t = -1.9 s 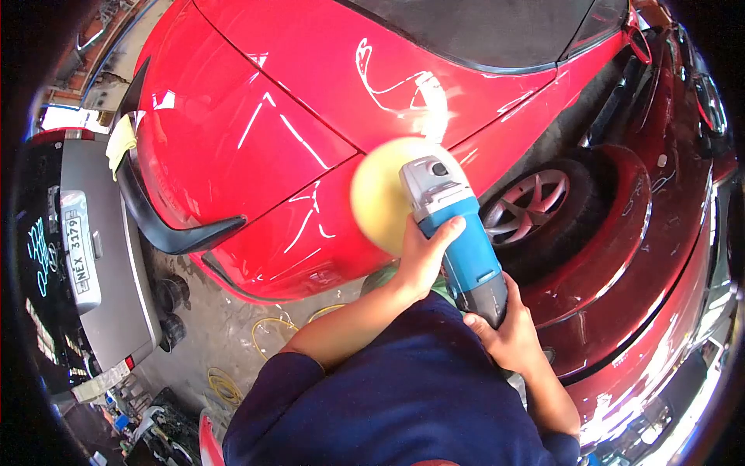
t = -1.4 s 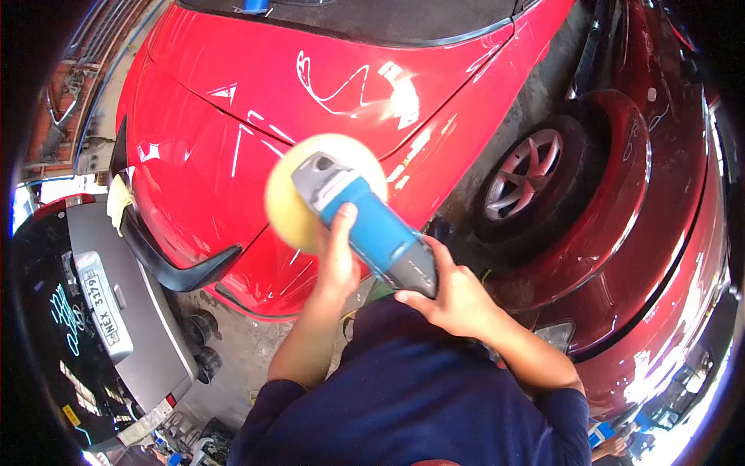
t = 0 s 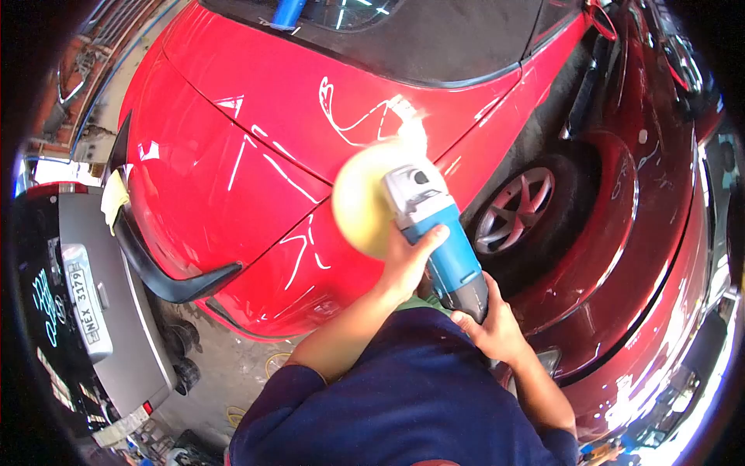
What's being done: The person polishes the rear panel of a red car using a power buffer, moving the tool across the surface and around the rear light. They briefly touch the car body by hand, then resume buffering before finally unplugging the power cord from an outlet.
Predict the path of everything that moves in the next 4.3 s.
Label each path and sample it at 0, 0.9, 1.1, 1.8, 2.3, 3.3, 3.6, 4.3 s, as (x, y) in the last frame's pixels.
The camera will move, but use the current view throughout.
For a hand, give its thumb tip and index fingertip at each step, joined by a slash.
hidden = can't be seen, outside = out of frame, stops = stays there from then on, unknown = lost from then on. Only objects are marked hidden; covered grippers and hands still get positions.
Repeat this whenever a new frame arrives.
blue power buffer with yellow pad: (431, 226) (307, 108) (301, 110) (491, 150) (372, 87) (504, 147) (456, 157) (467, 162)
left hand: (441, 226)/(435, 208) (293, 99)/(311, 96) (287, 94)/(303, 95) (498, 141)/(488, 141) (326, 61)/(351, 77) (511, 139)/(486, 140) (458, 147)/(444, 143) (473, 151)/(456, 145)
right hand: (451, 316)/(481, 272) (344, 181)/(380, 129) (334, 181)/(372, 137) (509, 232)/(526, 212) (432, 156)/(427, 106) (536, 237)/(534, 233) (499, 257)/(500, 239) (470, 271)/(473, 268)

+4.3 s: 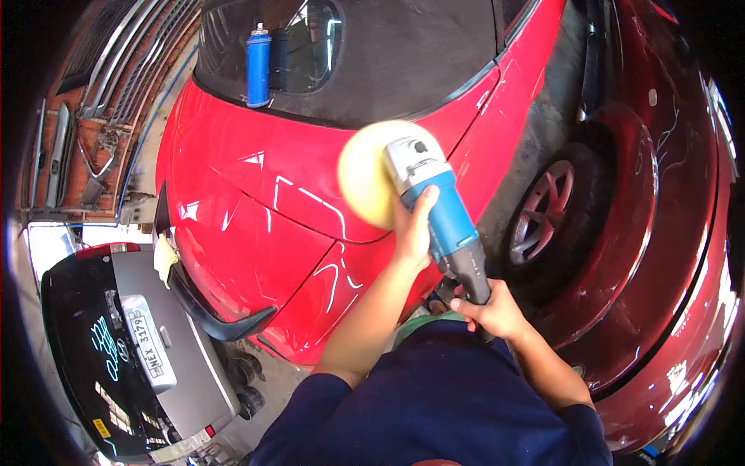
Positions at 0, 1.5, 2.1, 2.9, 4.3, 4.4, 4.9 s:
blue power buffer with yellow pad: (432, 198) (489, 169) (411, 246) (514, 147) (273, 198) (267, 199) (258, 232)
left hand: (431, 189)/(424, 181) (480, 151)/(501, 157) (380, 244)/(425, 231) (489, 134)/(527, 143) (242, 189)/(275, 173) (236, 191)/(267, 176) (234, 223)/(257, 213)
right hand: (448, 305)/(459, 299) (513, 278)/(533, 266) (463, 345)/(485, 308) (553, 248)/(570, 226) (330, 263)/(359, 257) (323, 258)/(349, 255) (311, 284)/(326, 278)

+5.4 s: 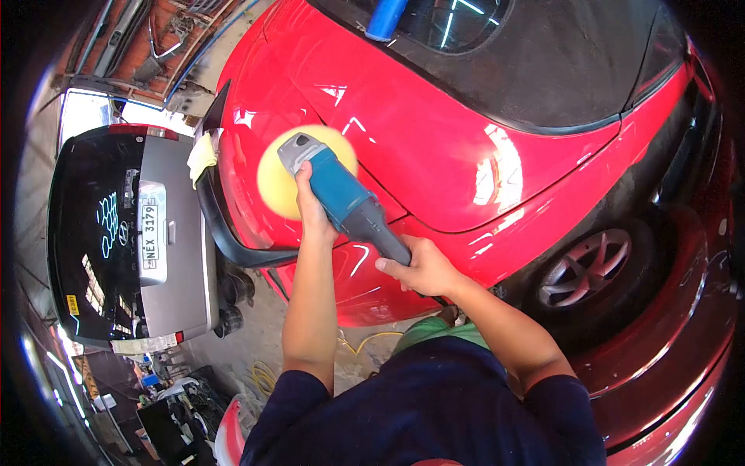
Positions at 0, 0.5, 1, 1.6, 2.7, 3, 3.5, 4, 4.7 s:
blue power buffer with yellow pad: (329, 184) (369, 143) (384, 118) (336, 170) (408, 139) (368, 182) (378, 192) (439, 155) (400, 223)
left hand: (301, 161)/(330, 160) (338, 115)/(374, 120) (356, 80)/(383, 91) (304, 143)/(335, 142) (374, 96)/(401, 106) (330, 152)/(361, 150) (336, 161)/(371, 156) (407, 114)/(431, 120) (363, 198)/(397, 187)
right hand: (374, 263)/(391, 263) (405, 238)/(417, 237) (417, 208)/(426, 218) (372, 253)/(393, 256) (443, 235)/(453, 243) (409, 273)/(424, 270) (419, 282)/(437, 281) (469, 260)/(477, 261) (436, 315)/(453, 308)

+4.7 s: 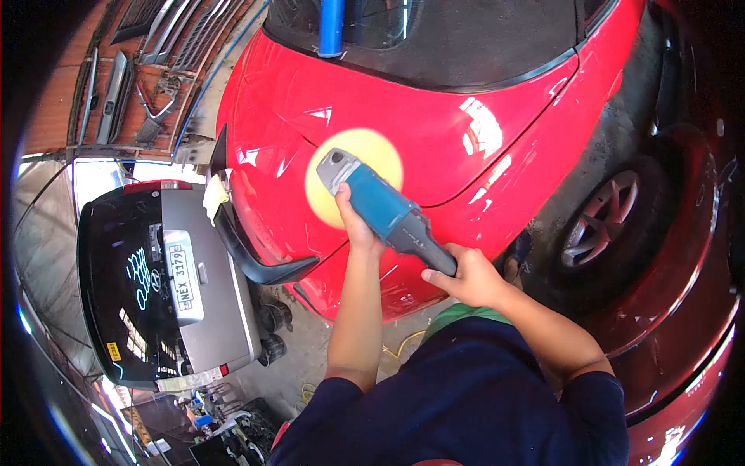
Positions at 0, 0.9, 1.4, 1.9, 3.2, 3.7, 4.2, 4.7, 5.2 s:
blue power buffer with yellow pad: (372, 198) (429, 146) (340, 108) (464, 148) (360, 121) (402, 153) (534, 173) (608, 146) (522, 157)
left hand: (336, 184)/(368, 171) (393, 118)/(435, 122) (301, 82)/(341, 84) (428, 113)/(473, 121) (313, 105)/(360, 99) (350, 139)/(403, 130) (492, 153)/(533, 153) (575, 114)/(602, 131) (484, 133)/(527, 142)
right hand: (423, 275)/(444, 269) (466, 272)/(483, 230) (379, 187)/(387, 150) (510, 285)/(520, 231) (413, 214)/(420, 158) (476, 268)/(473, 204) (595, 303)/(598, 243) (641, 271)/(649, 218) (581, 290)/(589, 230)

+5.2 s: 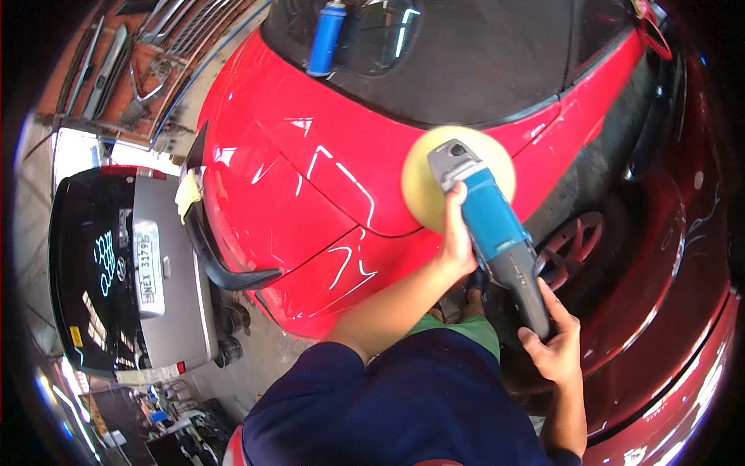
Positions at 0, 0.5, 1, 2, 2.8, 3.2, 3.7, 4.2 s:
blue power buffer with yellow pad: (483, 207) (298, 164) (364, 219) (501, 241) (283, 205) (351, 251) (469, 269) (492, 264)
left hand: (450, 181)/(491, 191) (264, 151)/(303, 135) (325, 207)/(375, 192) (471, 226)/(504, 225) (254, 188)/(293, 169) (318, 238)/(361, 220) (434, 256)/(475, 245) (464, 244)/(493, 242)
right hand: (525, 333)/(539, 280) (344, 240)/(339, 187) (441, 319)/(432, 263) (560, 356)/(569, 303) (324, 284)/(322, 233) (418, 353)/(411, 300) (538, 374)/(542, 322) (538, 379)/(552, 326)

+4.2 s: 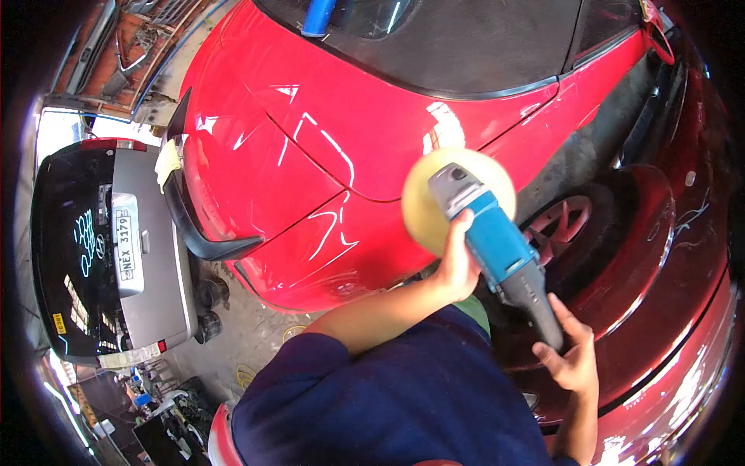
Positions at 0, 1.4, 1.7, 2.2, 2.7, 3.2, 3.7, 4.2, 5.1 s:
blue power buffer with yellow pad: (489, 231) (384, 173) (283, 117) (366, 185) (382, 194) (276, 114) (267, 108) (280, 120) (368, 173)
left hand: (461, 208)/(489, 210) (342, 159)/(388, 154) (248, 104)/(286, 90) (324, 174)/(369, 162) (344, 181)/(388, 172) (247, 109)/(289, 89) (239, 107)/(278, 81) (256, 121)/(292, 96) (332, 174)/(370, 152)
right hand: (535, 351)/(549, 297) (450, 290)/(453, 227) (325, 185)/(324, 134) (444, 290)/(437, 229) (463, 307)/(459, 242) (338, 181)/(323, 128) (325, 163)/(308, 117) (349, 185)/(328, 136) (452, 265)/(443, 211)

